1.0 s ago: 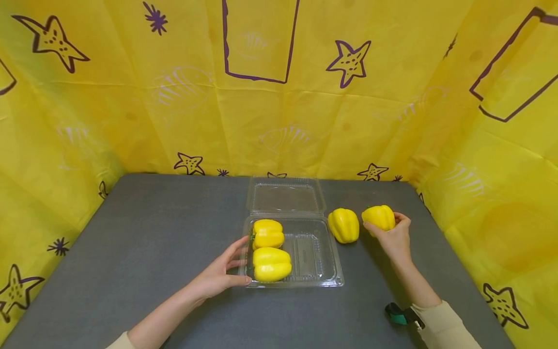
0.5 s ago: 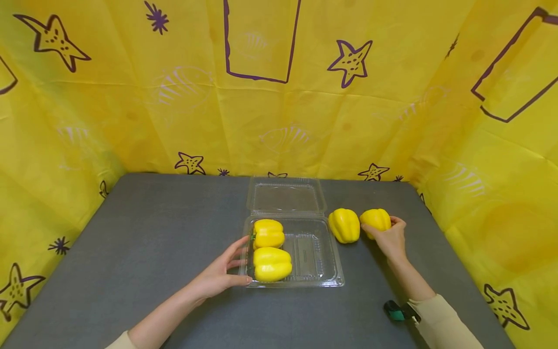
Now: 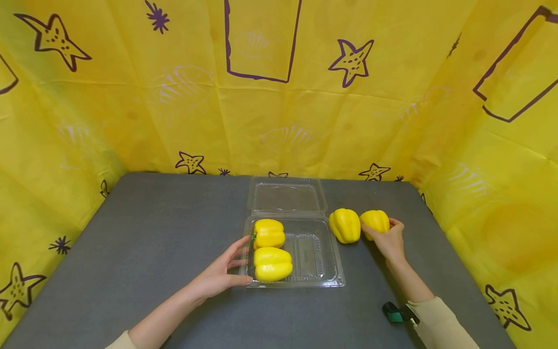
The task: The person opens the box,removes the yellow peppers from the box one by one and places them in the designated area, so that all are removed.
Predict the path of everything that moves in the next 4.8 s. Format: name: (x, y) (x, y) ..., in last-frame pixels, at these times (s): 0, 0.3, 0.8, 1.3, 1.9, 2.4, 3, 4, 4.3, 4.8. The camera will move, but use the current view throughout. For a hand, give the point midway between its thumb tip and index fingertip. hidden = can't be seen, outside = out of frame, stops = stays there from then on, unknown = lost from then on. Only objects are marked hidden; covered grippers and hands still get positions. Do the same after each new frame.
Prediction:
right hand: (376, 224) (375, 224) (376, 223) (380, 221) (379, 212) (339, 215) (299, 240) (276, 265) stops

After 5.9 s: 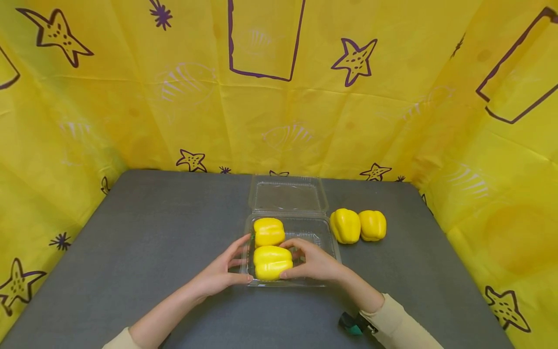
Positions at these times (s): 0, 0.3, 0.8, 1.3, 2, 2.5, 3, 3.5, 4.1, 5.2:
large yellow bell pepper: (273, 263) (273, 263) (273, 262) (277, 260) (291, 253) (305, 243) (321, 234) (336, 227) (361, 219) (408, 217)
right hand: (276, 264) (274, 265) (275, 264) (278, 259) (293, 253) (309, 245) (326, 238) (342, 232) (366, 225) (409, 222)

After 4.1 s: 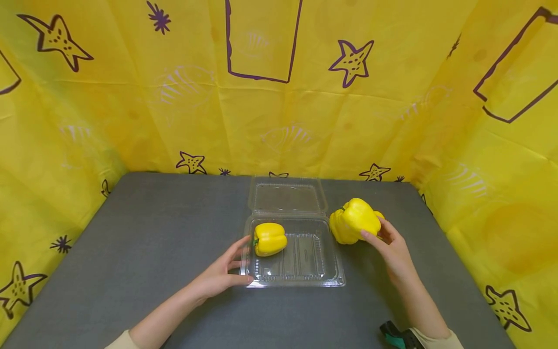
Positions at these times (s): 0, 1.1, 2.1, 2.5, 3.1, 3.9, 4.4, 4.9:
large yellow bell pepper: (360, 219) (406, 217) (402, 225) (399, 226) stops
right hand: (365, 225) (408, 222) (404, 230) (401, 231) (398, 233) (411, 228) (407, 219) (367, 214)

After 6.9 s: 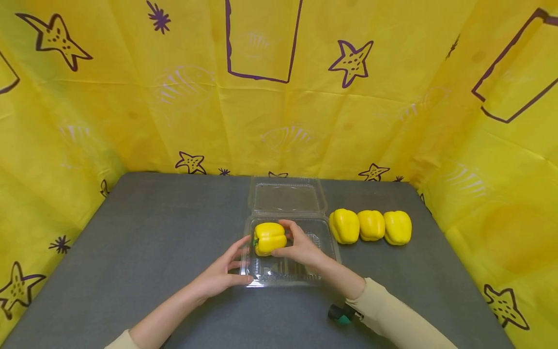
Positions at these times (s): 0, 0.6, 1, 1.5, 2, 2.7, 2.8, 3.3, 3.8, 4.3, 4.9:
yellow bell pepper with green stem: (270, 238) (270, 239) (270, 239) (269, 239) (270, 240) (272, 238) (274, 237) (283, 234) (292, 228) (307, 221) (341, 216)
right hand: (271, 238) (270, 240) (270, 242) (267, 240) (267, 243) (270, 240) (273, 240) (284, 237) (295, 233) (312, 227) (344, 220)

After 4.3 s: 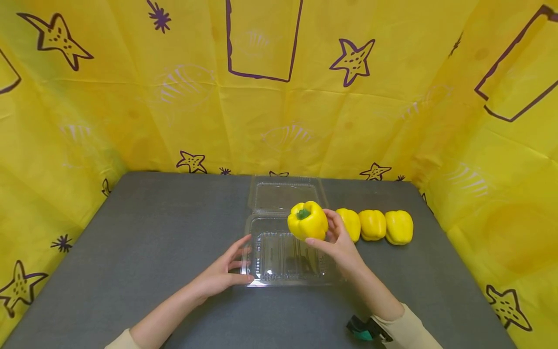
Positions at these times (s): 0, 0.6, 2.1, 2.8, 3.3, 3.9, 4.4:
yellow bell pepper with green stem: (308, 221) (342, 216) (421, 217) (433, 225) (429, 228) stops
right hand: (312, 226) (344, 220) (424, 221) (437, 227) (431, 230) stops

